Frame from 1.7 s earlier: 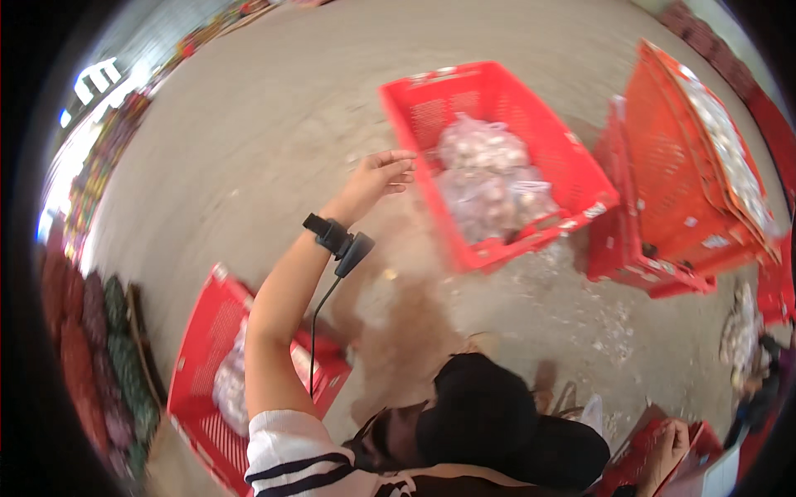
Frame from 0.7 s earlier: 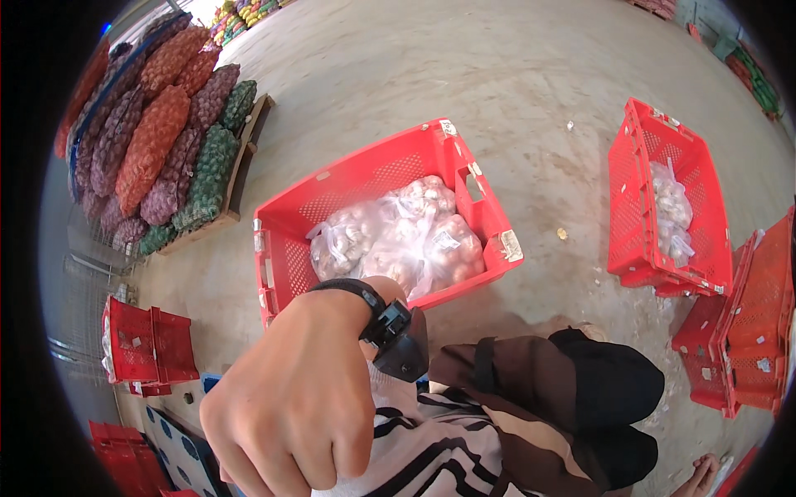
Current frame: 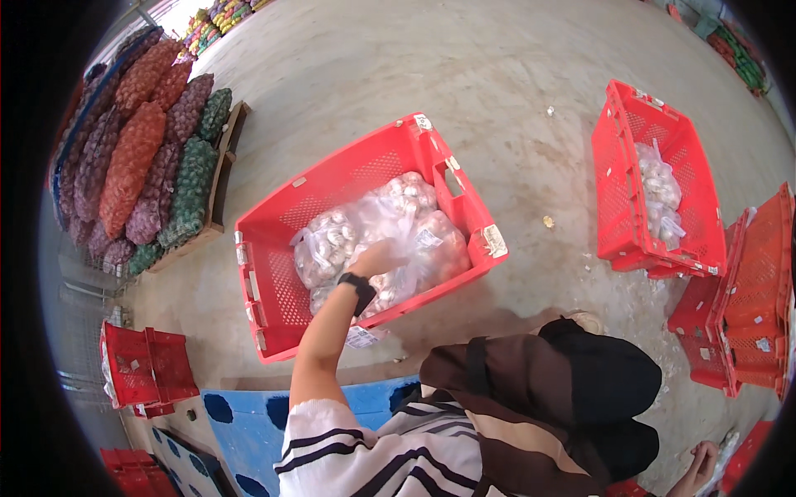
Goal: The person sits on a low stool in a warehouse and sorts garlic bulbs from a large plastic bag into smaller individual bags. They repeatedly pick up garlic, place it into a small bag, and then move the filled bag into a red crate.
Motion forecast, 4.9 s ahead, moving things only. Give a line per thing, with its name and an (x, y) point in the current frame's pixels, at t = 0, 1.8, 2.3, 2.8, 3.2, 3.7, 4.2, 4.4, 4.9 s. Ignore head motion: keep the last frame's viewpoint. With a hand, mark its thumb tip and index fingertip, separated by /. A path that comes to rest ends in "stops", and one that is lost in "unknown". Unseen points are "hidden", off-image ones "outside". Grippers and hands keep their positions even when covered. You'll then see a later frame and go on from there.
translucent plastic bag of garlic: (414, 257) (672, 357) (648, 357) (641, 353) (644, 355) (621, 340) stops
left hand: (402, 262)/(391, 242) (663, 342)/(671, 336) (632, 356)/(642, 349) (636, 347)/(641, 341) (631, 364)/(639, 361) (621, 373)/(626, 369) (627, 365)/(629, 364) stops
right hand: (704, 446)/(701, 446) (643, 371)/(663, 363) (641, 374)/(646, 370) (632, 362)/(637, 355) (634, 369)/(638, 363) (629, 376)/(633, 367) (630, 371)/(631, 371) (630, 372)/(632, 371) (631, 366)/(628, 372)

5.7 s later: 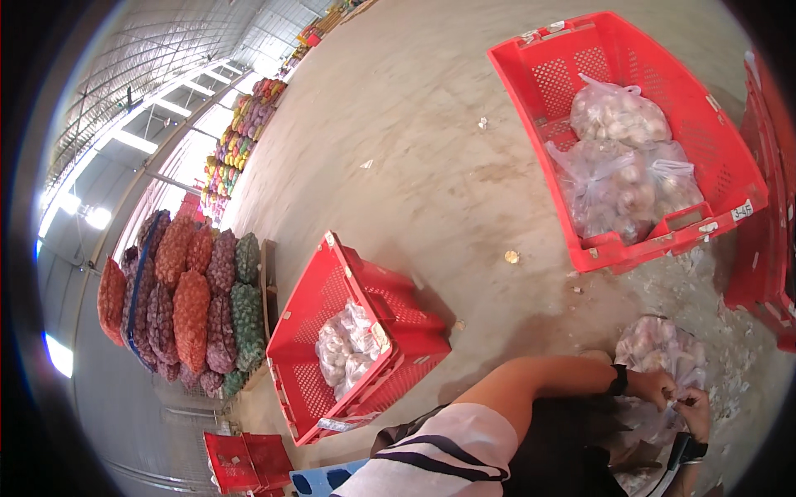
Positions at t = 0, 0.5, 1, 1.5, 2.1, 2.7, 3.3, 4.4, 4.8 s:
translucent plastic bag of garlic: (659, 367) (671, 365) (694, 393) (705, 397) (700, 396) (738, 408) (702, 375) (720, 335) (676, 351)
left hand: (661, 412)/(664, 404) (652, 402)/(656, 399) (644, 402)/(645, 389) (640, 412)/(642, 400) (648, 388)/(670, 383) (735, 302)/(730, 314) (624, 442)/(652, 417) (674, 333)/(676, 320) (580, 423)/(591, 407)
right hand: (676, 406)/(679, 404) (666, 399)/(671, 397) (654, 403)/(659, 400) (653, 403)/(656, 401) (672, 432)/(675, 434) outside (661, 436)/(669, 415) (711, 371)/(714, 352) (606, 446)/(618, 445)

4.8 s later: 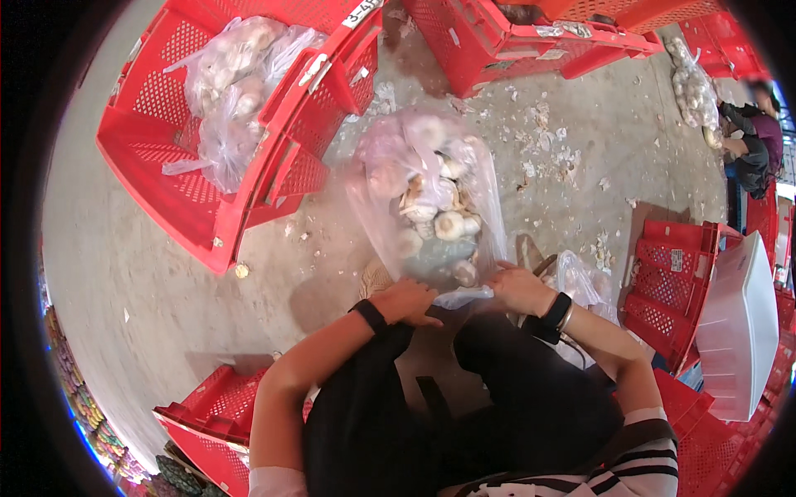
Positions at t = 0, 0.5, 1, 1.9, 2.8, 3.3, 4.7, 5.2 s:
translucent plastic bag of garlic: (427, 199) (429, 204) (445, 199) stops
white garlic bulb: hidden hidden hidden (461, 250) (453, 252) (446, 275) hidden hidden
white garlic bulb: hidden hidden (467, 261) (520, 242) (479, 258) (472, 267) hidden hidden
left hand: (438, 316)/(431, 295) (455, 323)/(472, 312) (438, 270)/(440, 262) (452, 223)/(479, 227) (462, 261)/(458, 251) (455, 285)/(440, 266) (453, 217)/(475, 227) (472, 241)/(472, 241)
right hand: (482, 307)/(494, 292) (459, 276)/(464, 274) (466, 270)/(473, 256) (536, 220)/(515, 219) (475, 245)/(470, 238) (482, 262)/(476, 268) (504, 234)/(496, 239) (484, 248)/(487, 242)

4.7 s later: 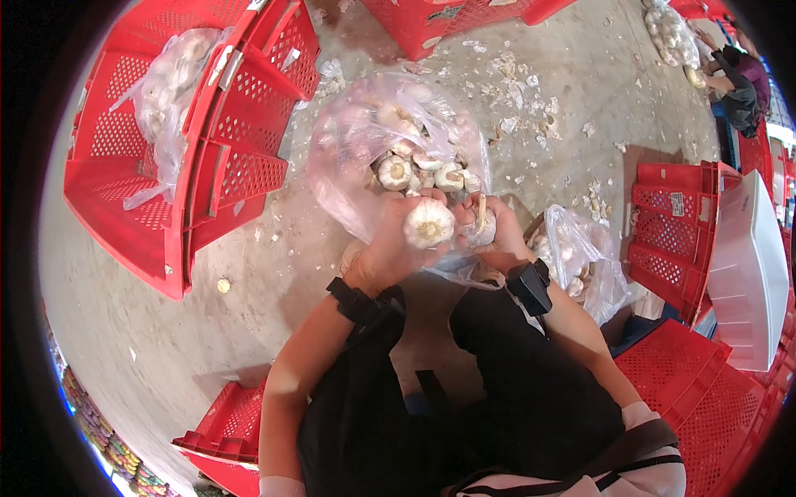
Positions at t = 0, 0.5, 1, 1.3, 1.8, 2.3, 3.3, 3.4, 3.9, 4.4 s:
pinkish garlic bulb: hidden hidden (477, 174) (479, 197) (454, 206) hidden hidden hidden hidden hidden
white garlic bulb with long stem: (449, 178) (449, 178) (449, 178) (449, 178) (449, 178) (447, 187) (455, 226) (453, 223) (455, 213) hidden
left hand: (415, 187)/(444, 194) (444, 210)/(446, 210) (462, 257)/(447, 204) (455, 283)/(463, 233) (449, 276)/(454, 226) (448, 274)/(456, 230) (449, 273)/(465, 246) (447, 274)/(457, 246) (442, 277)/(448, 249) (388, 218)/(394, 199)
right hand: (481, 197)/(472, 203) (465, 215)/(466, 208) (477, 182)/(475, 158) (488, 177)/(465, 182) (472, 220)/(476, 195) (445, 186)/(447, 174) (453, 249)/(436, 217) (450, 245)/(438, 213) (456, 249)/(458, 214) (414, 231)/(413, 205)

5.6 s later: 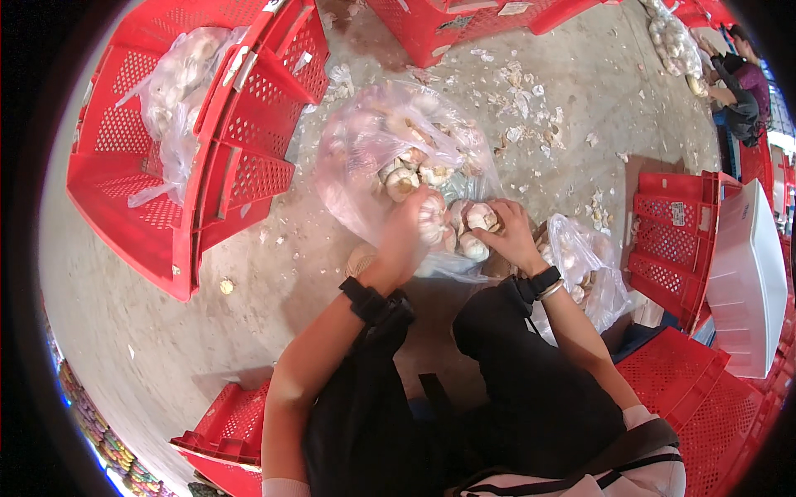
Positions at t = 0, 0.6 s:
purple-tinged garlic bulb: (481, 217) (453, 220)
left hand: (426, 188)/(438, 202) (402, 243)/(399, 231)
right hand: (480, 233)/(489, 205) (457, 199)/(456, 179)

